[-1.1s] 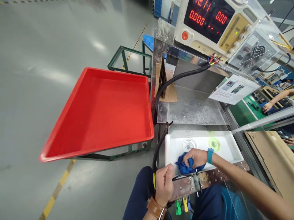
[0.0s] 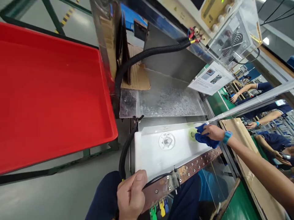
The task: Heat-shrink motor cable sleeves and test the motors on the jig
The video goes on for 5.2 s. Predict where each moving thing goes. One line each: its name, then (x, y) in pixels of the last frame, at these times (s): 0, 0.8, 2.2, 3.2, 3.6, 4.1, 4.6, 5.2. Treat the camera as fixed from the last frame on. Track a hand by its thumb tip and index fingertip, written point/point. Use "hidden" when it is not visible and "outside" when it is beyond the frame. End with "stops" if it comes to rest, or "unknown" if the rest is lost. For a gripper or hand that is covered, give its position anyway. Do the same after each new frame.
blue cleaning cloth: hidden (185, 146) (183, 142) (177, 157) (184, 132) (172, 158) (172, 159) (162, 164)
left hand: (141, 175)/(137, 194) (140, 174)/(136, 196) (137, 172)/(132, 198) (140, 173)/(137, 194) stops

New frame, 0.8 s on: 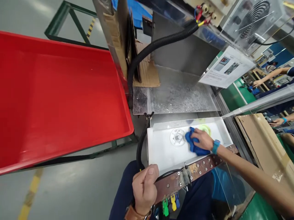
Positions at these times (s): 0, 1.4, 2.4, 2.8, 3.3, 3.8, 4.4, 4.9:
blue cleaning cloth: (196, 142) (193, 137) (187, 152) (194, 127) (182, 153) (182, 153) (172, 158) (202, 145)
right hand: (195, 140)/(191, 138) (193, 136)/(191, 135) (186, 149)/(185, 142) (195, 132)/(194, 129) (175, 153)/(173, 153) (180, 154)/(177, 150) (165, 158)/(165, 157) (197, 147)/(195, 145)

